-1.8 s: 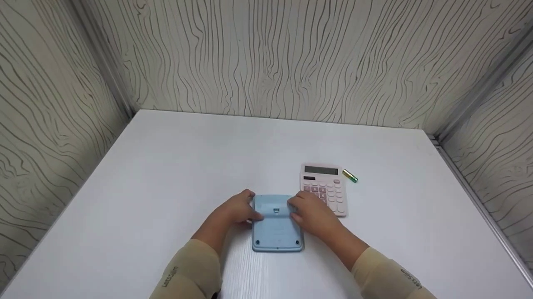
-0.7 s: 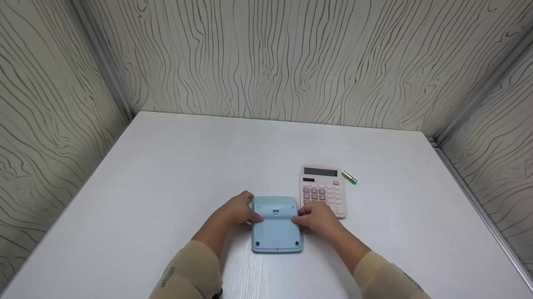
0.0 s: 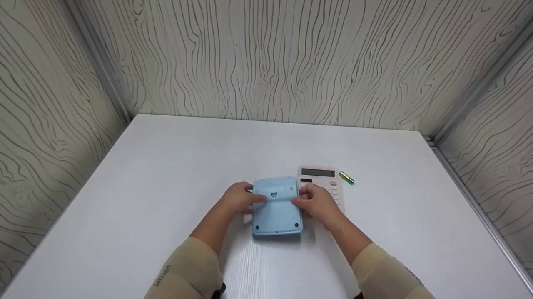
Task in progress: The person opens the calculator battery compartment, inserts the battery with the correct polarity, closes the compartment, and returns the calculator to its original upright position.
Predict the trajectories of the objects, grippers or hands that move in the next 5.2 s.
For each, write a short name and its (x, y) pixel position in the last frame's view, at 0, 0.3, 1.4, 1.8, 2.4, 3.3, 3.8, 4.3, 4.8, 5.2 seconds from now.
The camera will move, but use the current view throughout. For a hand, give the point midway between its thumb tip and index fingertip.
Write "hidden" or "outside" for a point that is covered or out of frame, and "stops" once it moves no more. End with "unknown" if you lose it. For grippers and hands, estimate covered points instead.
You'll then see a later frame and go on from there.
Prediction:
blue calculator: (277, 206) (279, 200) (275, 202) (273, 196) (266, 183) (273, 176) (279, 173) (278, 173) (267, 174) (261, 179)
left hand: (266, 200) (269, 194) (275, 187) (273, 185) (258, 170) (256, 167) (262, 174) (266, 186) (256, 187) (247, 191)
right hand: (301, 205) (299, 196) (280, 191) (291, 187) (290, 197) (301, 185) (311, 181) (309, 180) (295, 192) (283, 201)

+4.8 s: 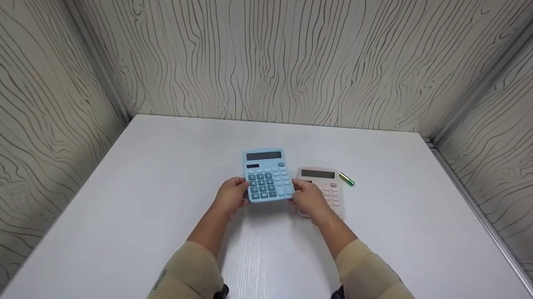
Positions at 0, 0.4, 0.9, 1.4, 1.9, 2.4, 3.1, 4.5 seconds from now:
blue calculator: (267, 175) (261, 180) (256, 182) (252, 182) stops
left hand: (256, 188) (247, 192) (243, 196) (237, 198) (236, 200) (236, 190) (274, 185) (306, 204)
right hand: (295, 193) (283, 203) (280, 205) (276, 204) (277, 205) (288, 196) (329, 188) (346, 203)

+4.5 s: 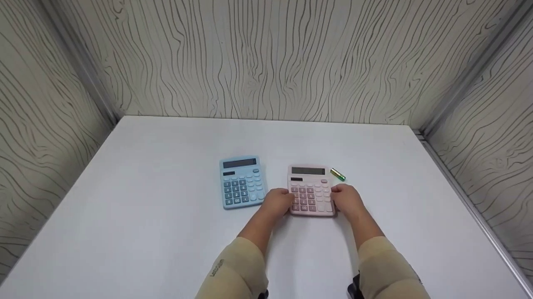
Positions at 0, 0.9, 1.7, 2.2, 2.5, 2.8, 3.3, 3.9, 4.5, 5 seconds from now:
pink calculator: (311, 190) (305, 178) (299, 174) (292, 185) (295, 188) (296, 187) (292, 182) (291, 180) (288, 178) (290, 175)
left hand: (297, 201) (291, 193) (279, 179) (275, 176) (277, 179) (279, 180) (280, 177) (283, 174) (285, 170) (289, 168)
right hand: (338, 199) (332, 187) (326, 181) (318, 183) (319, 184) (317, 182) (305, 185) (301, 187) (298, 179) (298, 178)

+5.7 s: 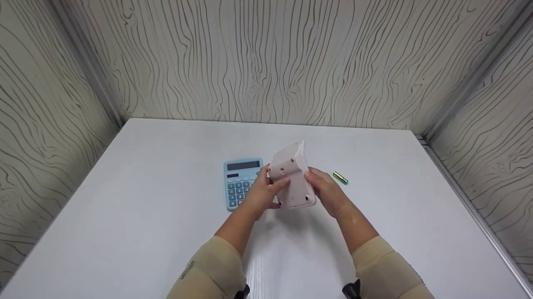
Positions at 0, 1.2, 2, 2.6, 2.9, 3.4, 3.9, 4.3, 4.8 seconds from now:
pink calculator: (293, 176) (300, 195) (302, 215) stops
pink battery cover: hidden (299, 177) (302, 198) (302, 200) (302, 200) (302, 201) (297, 200) stops
left hand: (290, 177) (287, 193) (288, 214) stops
right hand: (307, 178) (325, 196) (326, 219) (326, 222) (326, 220) (313, 207) (306, 210) stops

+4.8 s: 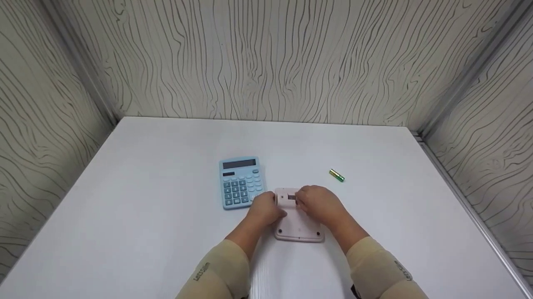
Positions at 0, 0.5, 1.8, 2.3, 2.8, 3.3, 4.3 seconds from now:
pink battery cover: (292, 194) (293, 192) (324, 198) stops
right hand: (303, 207) (304, 203) (332, 207) (332, 208) (337, 186) (343, 184) (342, 190)

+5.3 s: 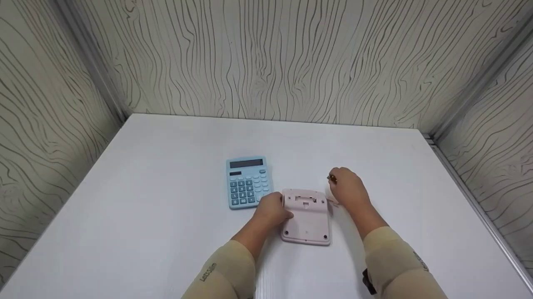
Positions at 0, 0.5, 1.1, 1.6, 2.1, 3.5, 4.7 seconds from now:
green and gold battery: (332, 179) (316, 179) (307, 188) (300, 198) hidden (299, 201) (306, 201)
right hand: (336, 187) (316, 187) (309, 196) (303, 207) (303, 210) (305, 208) (328, 203)

